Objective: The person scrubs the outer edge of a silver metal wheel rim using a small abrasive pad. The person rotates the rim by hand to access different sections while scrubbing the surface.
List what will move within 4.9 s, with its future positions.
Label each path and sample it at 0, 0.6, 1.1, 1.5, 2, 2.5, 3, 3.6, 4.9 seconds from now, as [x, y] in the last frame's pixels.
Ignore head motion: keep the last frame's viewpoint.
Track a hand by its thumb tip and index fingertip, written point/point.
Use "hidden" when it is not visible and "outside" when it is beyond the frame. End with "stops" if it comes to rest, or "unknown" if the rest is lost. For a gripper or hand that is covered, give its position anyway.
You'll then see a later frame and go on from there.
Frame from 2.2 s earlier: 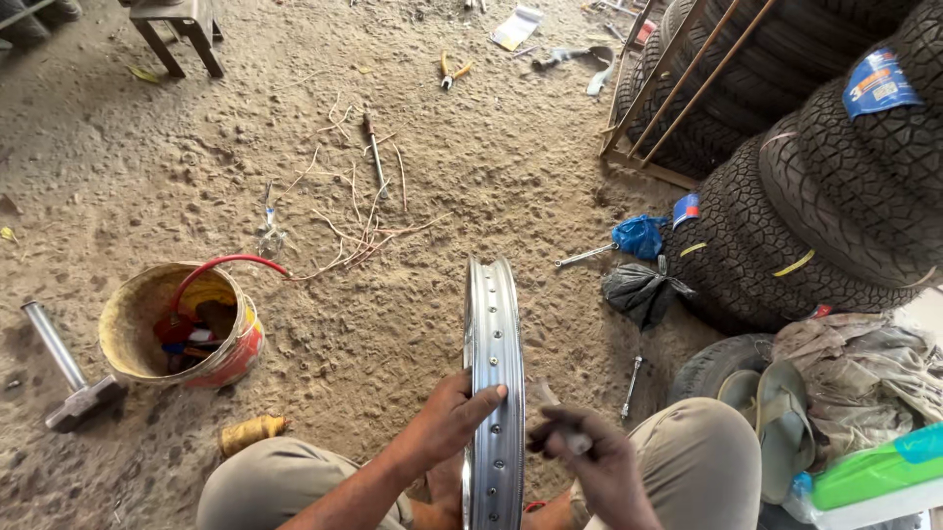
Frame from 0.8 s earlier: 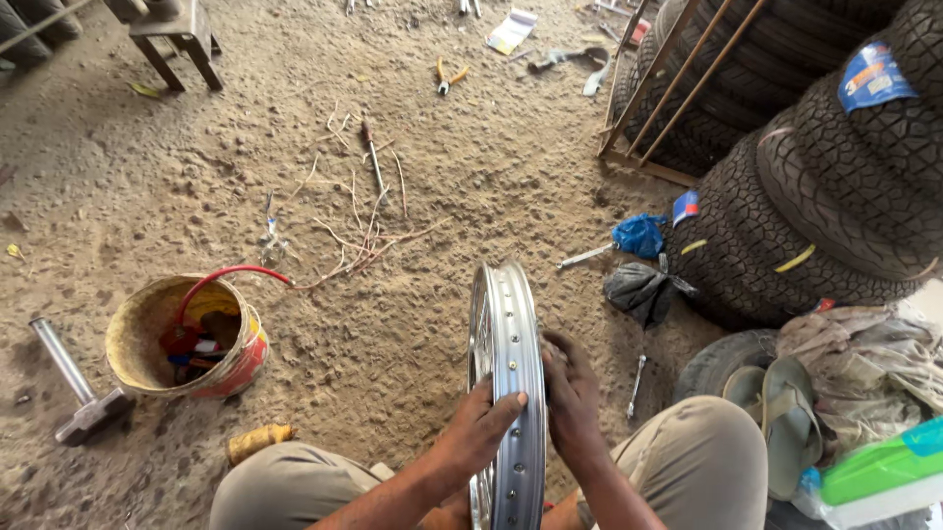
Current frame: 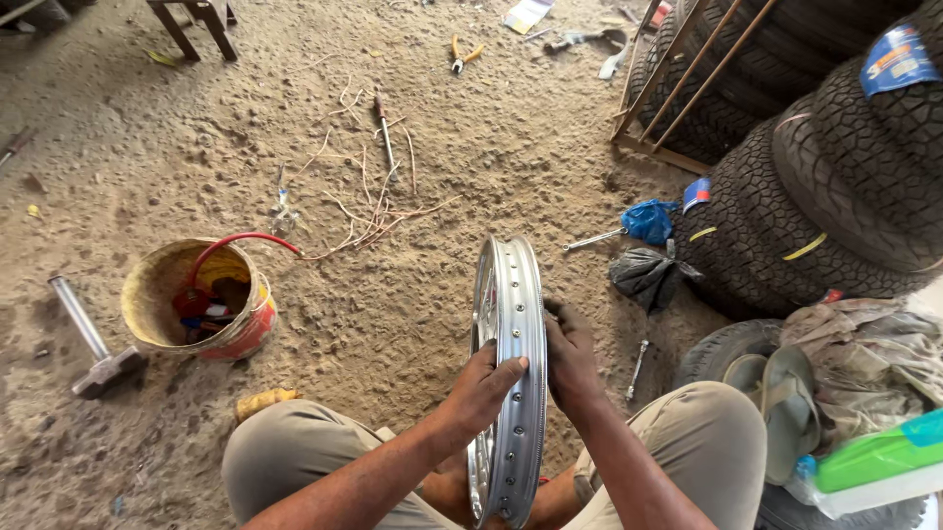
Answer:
silver spoked wheel rim: [508, 380] [506, 377] [502, 373] [510, 375] [509, 373] [516, 376] [520, 379] [503, 383] [482, 346]
small dark abrasive pad: [551, 317] [560, 347] [559, 328] [558, 313] [554, 448] [565, 411] [589, 428] [561, 375] [510, 398]
left hand: [521, 357]/[532, 354] [528, 360]/[539, 363] [519, 361]/[525, 364] [530, 356]/[535, 358] [526, 358]/[526, 362] [535, 362]/[534, 337] [552, 374]/[531, 349] [521, 369]/[523, 364] [454, 365]/[453, 347]
right hand: [544, 313]/[537, 305] [566, 331]/[565, 326] [554, 417]/[562, 426] [552, 312]/[546, 301] [535, 439]/[548, 424] [569, 389]/[563, 375] [587, 390]/[573, 389] [568, 368]/[567, 344] [508, 403]/[498, 399]

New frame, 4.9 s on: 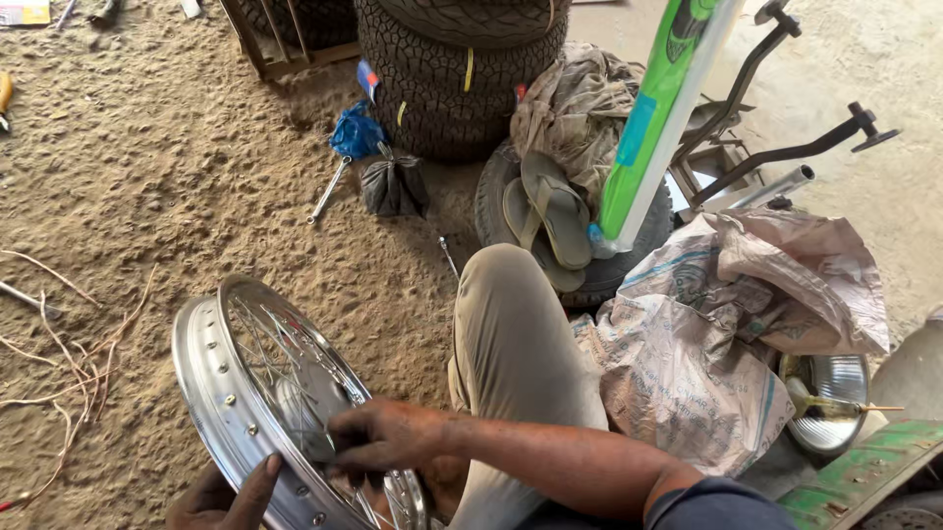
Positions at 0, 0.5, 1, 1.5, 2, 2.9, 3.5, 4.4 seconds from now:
silver spoked wheel rim: [287, 412] [301, 419] [310, 448] [309, 446] [322, 432] [322, 426] [320, 429] [328, 436]
small dark abrasive pad: [336, 448] [350, 388] [318, 367] [362, 402] [375, 384] [390, 389] [375, 392] [388, 404]
left hand: [272, 461]/[261, 442] [283, 457]/[278, 432] [305, 445]/[299, 420] [307, 443]/[310, 414] [340, 452]/[318, 416] [346, 457]/[348, 430] [343, 459]/[344, 431] [325, 431]/[342, 423]
right hand: [334, 458]/[328, 457] [328, 440]/[340, 421] [313, 409]/[287, 361] [359, 434]/[352, 425] [371, 403]/[362, 388] [390, 419]/[381, 410] [382, 418]/[364, 408] [378, 415]/[384, 414]

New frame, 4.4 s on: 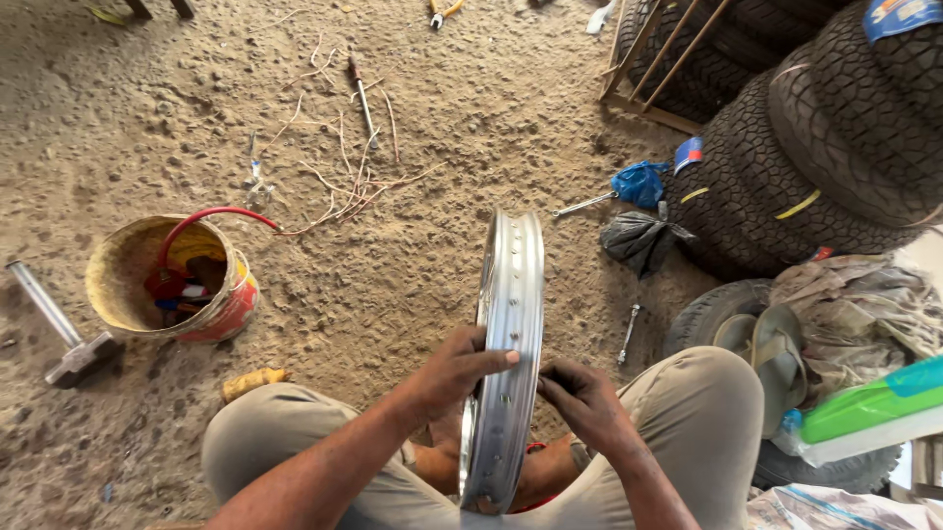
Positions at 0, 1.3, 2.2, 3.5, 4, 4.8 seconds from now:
small dark abrasive pad: [548, 381] [561, 339] [551, 305] [531, 419] [542, 385] [536, 445]
left hand: [512, 356]/[513, 362] [520, 352]/[509, 350] [515, 351]/[516, 349] [494, 348]/[500, 357] [498, 348]/[506, 360] [501, 355]/[504, 365]
right hand: [537, 381]/[537, 385] [526, 354]/[522, 346] [544, 277]/[528, 293] [540, 400]/[541, 399] [538, 352]/[540, 370] [536, 420]/[543, 424]

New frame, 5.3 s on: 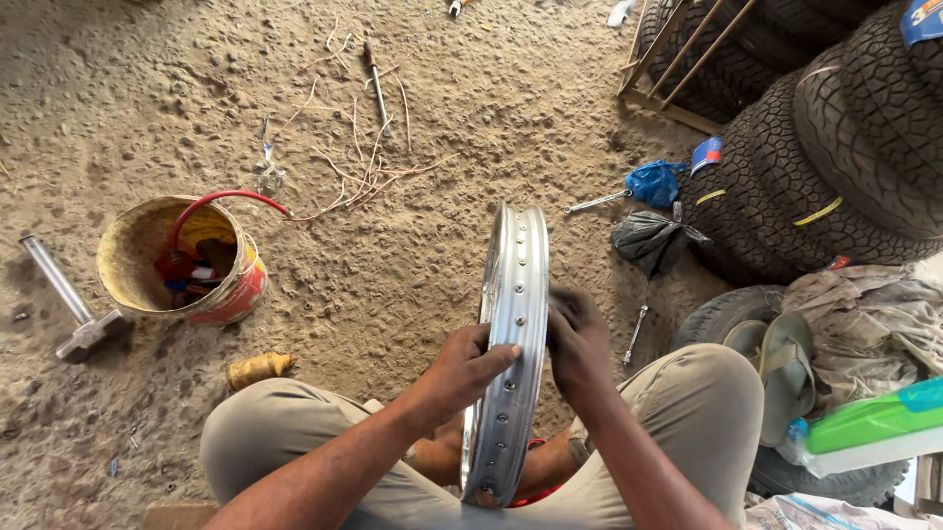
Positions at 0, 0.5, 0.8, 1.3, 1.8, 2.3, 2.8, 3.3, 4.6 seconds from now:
small dark abrasive pad: [556, 319] [561, 335] [550, 379] [540, 403] [558, 379] [562, 361] [572, 294] [566, 341] [556, 406]
left hand: [513, 348]/[521, 353] [521, 351]/[522, 354] [508, 351]/[512, 350] [516, 319]/[517, 334] [528, 347]/[520, 344] [523, 343]/[518, 360] [528, 342]/[538, 341] [522, 340]/[536, 344] [527, 365]/[524, 328]
right hand: [541, 315]/[542, 299] [554, 320]/[549, 322] [544, 358]/[547, 374] [537, 378]/[527, 384] [553, 380]/[546, 380] [569, 353]/[567, 357] [556, 290]/[546, 288] [572, 320]/[563, 327] [554, 412]/[549, 395]

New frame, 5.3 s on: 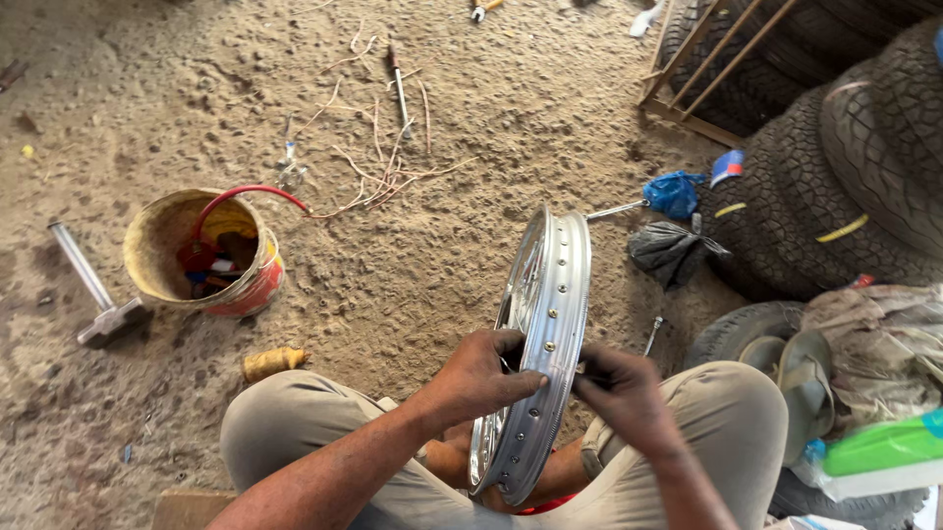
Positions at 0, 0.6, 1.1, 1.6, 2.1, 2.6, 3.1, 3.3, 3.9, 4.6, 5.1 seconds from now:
silver spoked wheel rim: [535, 355] [528, 351] [531, 352] [530, 353] [523, 324] [515, 325] [519, 323] [520, 327] [523, 328] [530, 326] [519, 332]
small dark abrasive pad: [584, 371] [581, 408] [586, 386] [599, 362] [566, 339] [556, 340] [545, 371] [564, 342] [566, 337] [561, 367] [561, 345]
left hand: [542, 381]/[544, 363] [544, 374]/[544, 359] [542, 377]/[546, 357] [539, 379]/[545, 358] [526, 336]/[512, 302] [523, 341]/[524, 333] [525, 343]/[526, 338] [527, 342]/[529, 332] [525, 345]/[530, 332] [532, 352]/[525, 365] [532, 321]/[521, 308]
right hand: [568, 378]/[560, 355] [562, 411]/[548, 395] [566, 404]/[547, 375] [588, 385]/[581, 372] [569, 355]/[562, 346] [539, 359]/[533, 346] [529, 379]/[518, 358] [564, 352]/[565, 343] [566, 349]/[567, 338] [555, 370]/[549, 369] [548, 342]/[540, 346]

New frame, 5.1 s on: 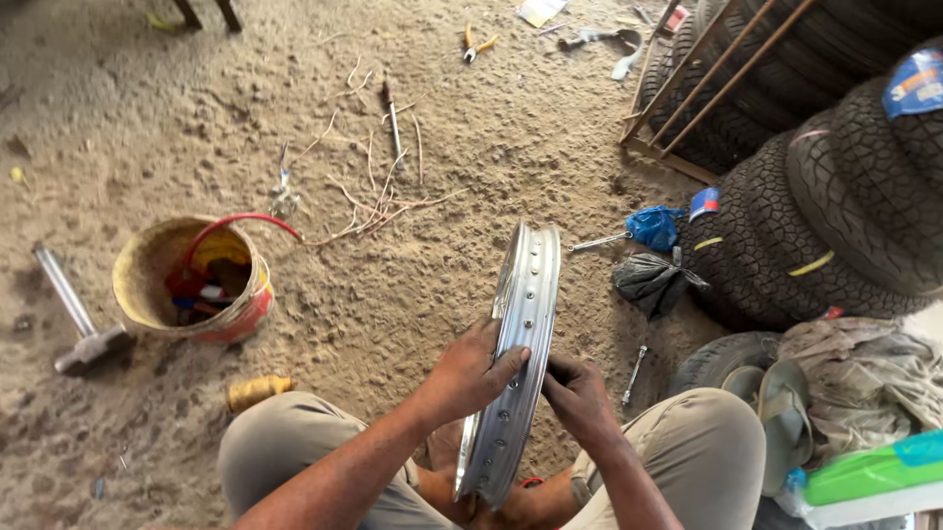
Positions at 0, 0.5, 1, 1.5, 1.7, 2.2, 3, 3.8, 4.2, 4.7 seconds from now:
small dark abrasive pad: [553, 374] [561, 383] [565, 388] [568, 392] [562, 404] [549, 433] [543, 372] [555, 396] [573, 389] [577, 359]
left hand: [524, 351]/[514, 337] [529, 358]/[526, 370] [533, 355]/[535, 357] [531, 349]/[527, 363] [534, 357]/[536, 356] [533, 345]/[527, 360] [510, 332]/[501, 360] [527, 353]/[516, 334] [538, 363]/[533, 354] [537, 361]/[533, 373]
right hand: [539, 371]/[532, 375] [565, 356]/[552, 366] [563, 319]/[549, 323] [562, 362]/[557, 365] [565, 322]/[554, 320] [536, 431]/[524, 414] [552, 374]/[544, 376] [544, 395]/[535, 387] [570, 392]/[562, 390] [565, 367]/[570, 369]

